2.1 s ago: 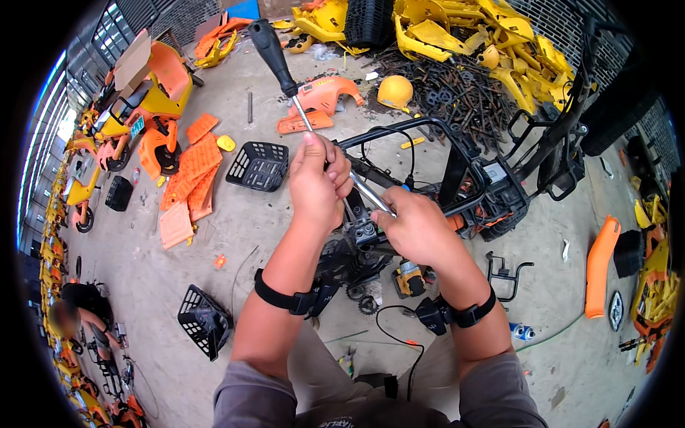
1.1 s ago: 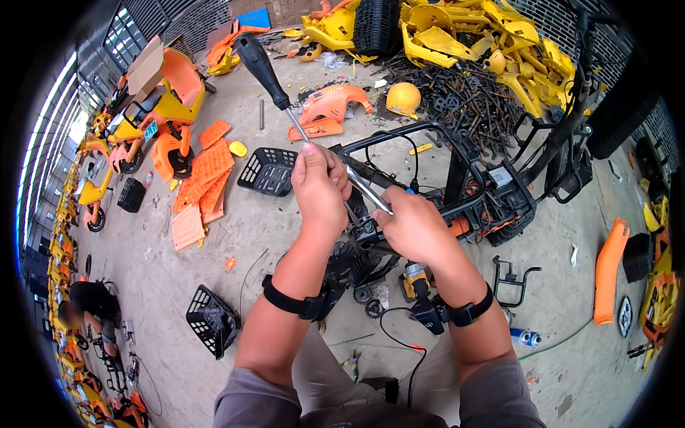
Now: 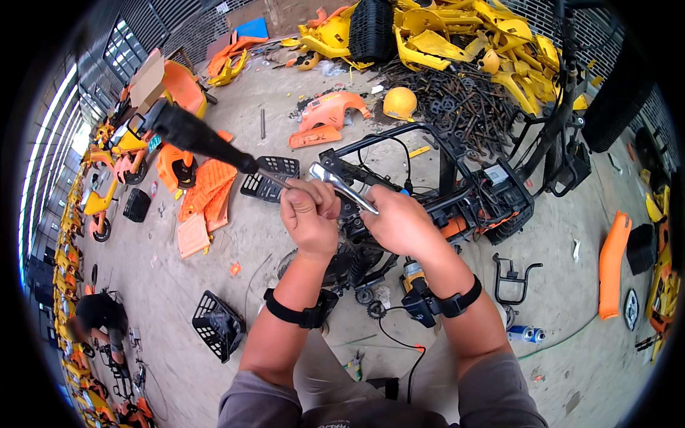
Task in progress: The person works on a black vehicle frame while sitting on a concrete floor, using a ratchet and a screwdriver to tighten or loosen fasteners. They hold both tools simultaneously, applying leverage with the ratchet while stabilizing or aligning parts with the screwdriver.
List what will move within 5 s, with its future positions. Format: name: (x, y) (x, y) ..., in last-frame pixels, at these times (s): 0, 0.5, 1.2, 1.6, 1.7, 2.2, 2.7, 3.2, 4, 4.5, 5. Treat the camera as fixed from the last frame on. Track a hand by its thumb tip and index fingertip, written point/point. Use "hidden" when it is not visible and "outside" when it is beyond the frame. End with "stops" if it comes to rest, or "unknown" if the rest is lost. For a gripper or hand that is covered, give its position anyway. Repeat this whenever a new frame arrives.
long black-handled screwdriver: (274, 179) (282, 148) (267, 158) (300, 132) (305, 129) (337, 120) (316, 124) (290, 166) (278, 148) (285, 147) (304, 141)
chrome ratchet with red grip: (371, 209) (371, 208) (371, 207) (372, 207) (372, 208) (371, 208) (368, 209) (368, 208) (369, 207) (378, 202) (339, 55)
left hand: (290, 188)/(314, 200) (285, 152)/(306, 166) (277, 163)/(302, 175) (307, 139)/(323, 157) (311, 137)/(326, 155) (342, 131)/(350, 154) (322, 136)/(336, 153) (304, 180)/(323, 192) (289, 157)/(310, 171) (291, 152)/(312, 165) (310, 149)/(328, 165)
right hand: (367, 215)/(373, 205) (368, 215)/(374, 205) (368, 214)/(373, 205) (367, 215)/(374, 206) (367, 215)/(375, 207) (365, 215)/(374, 204) (365, 217)/(372, 205) (365, 217)/(372, 205) (365, 215)/(373, 204) (371, 208)/(379, 201) (333, 70)/(346, 64)

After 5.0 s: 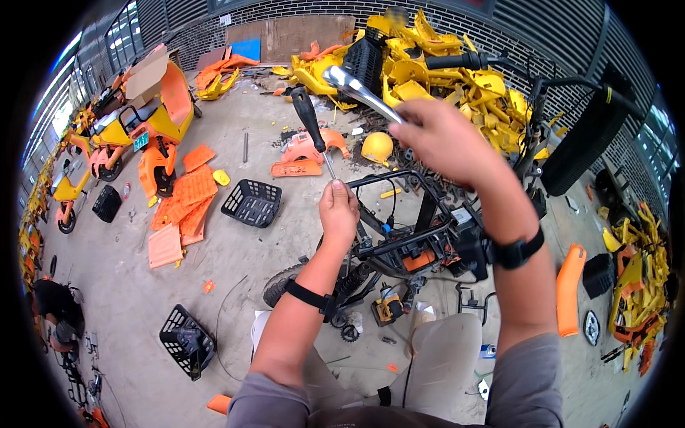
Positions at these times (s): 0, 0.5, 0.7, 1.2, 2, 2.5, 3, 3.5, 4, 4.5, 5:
long black-handled screwdriver: (331, 171) (344, 169) (341, 170) (351, 169) (363, 177) (354, 177) (353, 174) (353, 176) (325, 171) (325, 167) (325, 176)
chrome ratchet with red grip: (396, 118) (333, 46) (328, 59) (326, 59) (463, 61) (435, 75) (437, 88) (429, 94) (445, 202) (383, 229) (391, 230)
left hand: (336, 179)/(347, 194) (346, 179)/(356, 194) (345, 178)/(356, 195) (349, 180)/(358, 199) (367, 193)/(370, 208) (366, 188)/(369, 205) (360, 184)/(366, 202) (361, 187)/(366, 205) (332, 181)/(347, 196) (330, 176)/(344, 191) (327, 180)/(341, 190)
right hand: (392, 128)/(396, 124) (361, 52)/(373, 61) (360, 58)/(375, 66) (360, 61)/(377, 75) (465, 79)/(464, 82) (485, 91)/(466, 92) (467, 95)/(462, 96) (452, 106)/(453, 110) (423, 203)/(423, 207) (370, 236)/(371, 232) (378, 239)/(378, 234)

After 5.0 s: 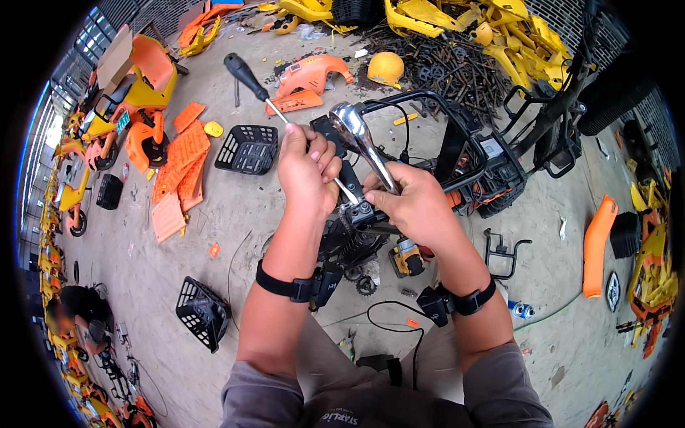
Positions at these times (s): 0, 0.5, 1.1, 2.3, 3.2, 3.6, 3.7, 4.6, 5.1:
long black-handled screwdriver: (283, 119) (269, 120) (232, 132) (226, 154) (232, 155) (225, 157) (226, 154) (228, 182) (250, 122)
chrome ratchet with red grip: (390, 183) (398, 169) (399, 169) (381, 185) (381, 187) (382, 190) (382, 191) (378, 190) (374, 189)
left hand: (287, 123)/(309, 135) (286, 137)/(319, 144) (247, 151)/(274, 140) (252, 171)/(273, 156) (259, 175)/(284, 163) (249, 175)/(275, 161) (249, 172)/(274, 159) (265, 195)/(290, 177) (261, 136)/(281, 132)
right hand: (371, 199)/(372, 191) (389, 183)/(390, 177) (388, 187)/(388, 179) (366, 204)/(368, 195) (364, 202)/(367, 195) stops

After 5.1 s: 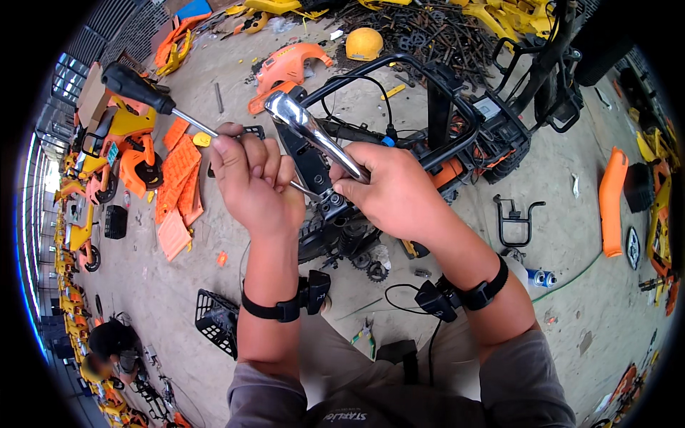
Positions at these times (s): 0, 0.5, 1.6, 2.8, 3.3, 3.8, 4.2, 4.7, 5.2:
long black-handled screwdriver: (200, 126) (221, 115) (199, 132) (214, 121) (197, 129) (199, 144) (210, 145) (223, 131) (255, 136)
chrome ratchet with red grip: (356, 171) (356, 170) (352, 167) (353, 169) (348, 167) (348, 165) (346, 165) (349, 164) (427, 88)
left hand: (214, 138)/(236, 129) (235, 123)/(251, 118) (221, 139)/(239, 129) (231, 129)/(249, 123) (223, 143)/(245, 128) (240, 160)/(261, 143) (254, 163)/(274, 147) (255, 154)/(276, 139) (278, 159)/(298, 143)
right hand: (342, 188)/(346, 178) (341, 186)/(343, 174) (341, 185)/(342, 175) (343, 187)/(346, 176) (341, 183)/(344, 175) (343, 181)/(345, 175) (340, 182)/(343, 172) (340, 185)/(343, 173) (409, 106)/(411, 107)

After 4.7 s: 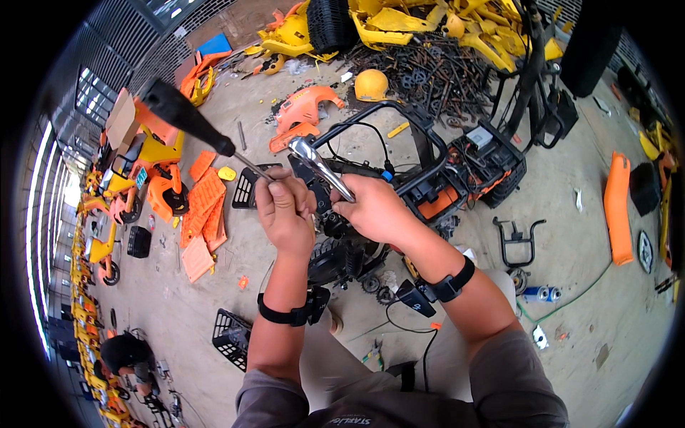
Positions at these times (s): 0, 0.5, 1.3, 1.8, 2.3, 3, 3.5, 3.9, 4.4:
long black-handled screwdriver: (252, 166) (274, 171) (291, 160) (277, 140) (202, 265) (239, 295) (265, 316) (284, 316) (209, 280)
chrome ratchet with red grip: (345, 193) (376, 133) outside (379, 179) (332, 219) (341, 220) (339, 207) (337, 201) (347, 189)
small metal latch plate: hidden hidden hidden hidden (309, 235) (321, 226) (327, 215) stops
left hand: (274, 183)/(288, 173) (289, 187)/(304, 177) (300, 180)/(316, 170) (282, 154)/(295, 148) (241, 261)/(252, 253) (274, 266)/(278, 267) (299, 272)/(292, 277) (306, 273)/(301, 274) (224, 298)/(211, 251)
right hand: (338, 209)/(341, 200) (362, 148)/(370, 147) (216, 38)/(282, 25) (357, 189)/(357, 185) (316, 236)/(318, 217) (330, 229)/(331, 213) (333, 215)/(342, 209) (336, 211)/(345, 207) (346, 208)/(351, 201)

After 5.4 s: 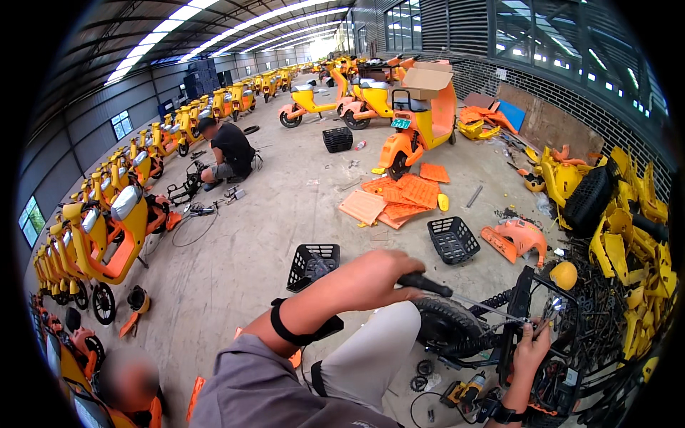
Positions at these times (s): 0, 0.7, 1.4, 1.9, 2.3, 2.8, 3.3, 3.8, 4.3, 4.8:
long black-handled screwdriver: (467, 301) (456, 337) (445, 342) (452, 346) (455, 348) (464, 352) (473, 279) (513, 266) (499, 266) (497, 269)
chrome ratchet with red grip: (541, 326) (538, 328) (523, 321) (526, 325) (529, 326) (527, 323) (535, 338) (541, 342) stops
small metal latch plate: (521, 320) (523, 321) (509, 317) (513, 317) (516, 316) (520, 317) (520, 320) (523, 327) (517, 328) (509, 333)
left hand: (419, 297)/(416, 278) (415, 361)/(406, 349) (407, 374)/(402, 356) (410, 380)/(405, 365) (412, 383)/(410, 369) (423, 389)/(421, 373) (458, 334)/(454, 324) (515, 328)/(507, 318) (507, 328)/(498, 315) (501, 328)/(493, 312)
right hand: (529, 323)/(531, 326) (526, 323)/(531, 325) (514, 322)/(521, 324) (517, 321)/(523, 323) (519, 320)/(525, 326) (514, 321)/(521, 322) (523, 322)/(525, 320) (532, 330)/(529, 327) (522, 332)/(524, 330) (513, 338)/(516, 334)

